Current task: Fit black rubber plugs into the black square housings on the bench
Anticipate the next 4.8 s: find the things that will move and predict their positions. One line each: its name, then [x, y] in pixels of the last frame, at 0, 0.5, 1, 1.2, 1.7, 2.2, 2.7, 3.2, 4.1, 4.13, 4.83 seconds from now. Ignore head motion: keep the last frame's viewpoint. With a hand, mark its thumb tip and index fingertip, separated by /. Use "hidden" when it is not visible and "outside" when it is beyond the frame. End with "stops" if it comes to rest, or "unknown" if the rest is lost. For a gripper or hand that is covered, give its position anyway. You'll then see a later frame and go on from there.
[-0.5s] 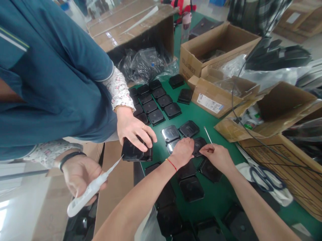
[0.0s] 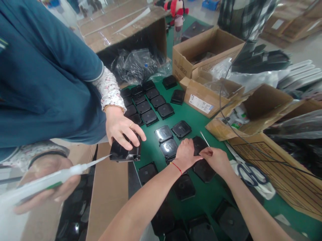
thin metal rod tool: [205, 140] [200, 139] [194, 140] [193, 140] [191, 136] [192, 138] [201, 136] [192, 137] [226, 148] [228, 149] [229, 141]
left hand: [202, 158]/[194, 143] [197, 157]/[195, 145] [196, 157]/[193, 145] [196, 157]/[193, 145] [196, 157]/[193, 145] [196, 157]/[192, 145] [195, 158]/[192, 146] [195, 158]/[192, 146] [198, 159]/[193, 147] stops

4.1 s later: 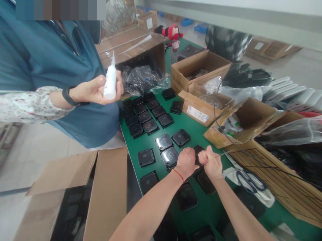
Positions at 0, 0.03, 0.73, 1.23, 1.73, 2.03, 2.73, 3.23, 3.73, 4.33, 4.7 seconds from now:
thin metal rod tool: [224, 156] [226, 156] [227, 148] [227, 151] [226, 154] [189, 154] [204, 188] [224, 231] [253, 240] outside outside
small black rubber plug: hidden hidden hidden hidden hidden hidden [182, 175] [190, 199] outside outside outside
left hand: [199, 167]/[194, 155] [199, 167]/[194, 155] [199, 168]/[194, 155] [198, 167]/[194, 155] [193, 148]/[194, 153] [191, 146]/[193, 149] [184, 174]/[183, 179] [192, 197]/[190, 203] outside outside outside

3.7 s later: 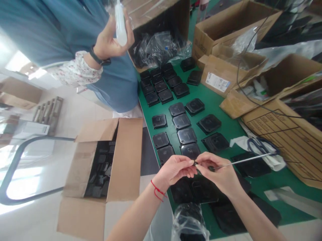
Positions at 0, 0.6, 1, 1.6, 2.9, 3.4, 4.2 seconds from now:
thin metal rod tool: [241, 161] [241, 185] [228, 175] [233, 182] [229, 195] [240, 181] hidden
small black rubber plug: [195, 163] [192, 174] [189, 177] hidden [189, 172] [181, 164] hidden
left hand: [196, 161]/[193, 167] [193, 172]/[190, 178] [188, 175]/[186, 180] [187, 173]/[185, 178] [190, 166]/[187, 176] [184, 159]/[186, 170] [188, 171]/[184, 180]
right hand: [196, 164]/[197, 165] [193, 176]/[194, 178] [187, 178]/[191, 179] [186, 175]/[188, 177] [190, 174]/[192, 176] [194, 171]/[197, 172] [184, 177]/[185, 180]

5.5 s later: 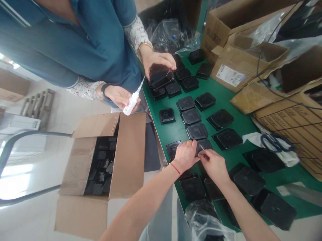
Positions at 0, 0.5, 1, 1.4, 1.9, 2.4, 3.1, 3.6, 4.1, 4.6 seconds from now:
thin metal rod tool: [203, 149] [201, 143] [199, 144] [197, 146] [195, 148] [200, 151] [200, 148] [199, 151] [197, 161] [195, 172]
right hand: [201, 154]/[199, 156] [201, 153]/[200, 157] [200, 153]/[198, 157] [200, 154]/[200, 156] [201, 153]/[200, 156] [200, 154]/[198, 155] [201, 154]/[201, 157] [200, 155]/[200, 159] [201, 156]/[197, 159] [207, 167]/[198, 156]

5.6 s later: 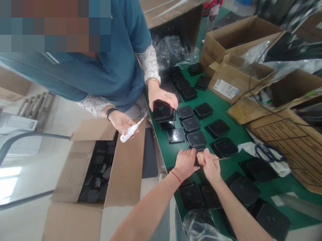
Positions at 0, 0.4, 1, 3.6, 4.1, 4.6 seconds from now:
thin metal rod tool: [221, 159] [230, 161] [226, 156] hidden outside outside
black square housing: hidden hidden hidden [165, 178] [174, 172] [176, 168]
clear plastic bag of black plugs: [201, 227] [201, 227] [201, 227] [201, 227] [201, 227] [203, 239]
left hand: [200, 169]/[195, 154] [201, 169]/[194, 153] [202, 168]/[195, 154] [160, 185]/[163, 166] [171, 178]/[173, 162] outside/[192, 209]

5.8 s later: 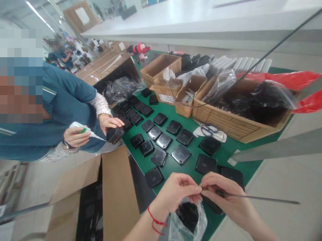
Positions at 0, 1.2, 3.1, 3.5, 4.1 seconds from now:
thin metal rod tool: [259, 198] [182, 130] hidden [196, 199] [199, 189]
clear plastic bag of black plugs: [187, 218] hidden [212, 236] [204, 221] [207, 215]
left hand: [205, 188]/[198, 192] [158, 142]/[161, 147] [192, 221]/[186, 221] [187, 214]/[180, 213] [191, 215]/[184, 209]
right hand: [200, 188]/[202, 192] [161, 145]/[165, 148] [210, 229]/[199, 236] [191, 209]/[184, 215] [198, 206]/[196, 200]

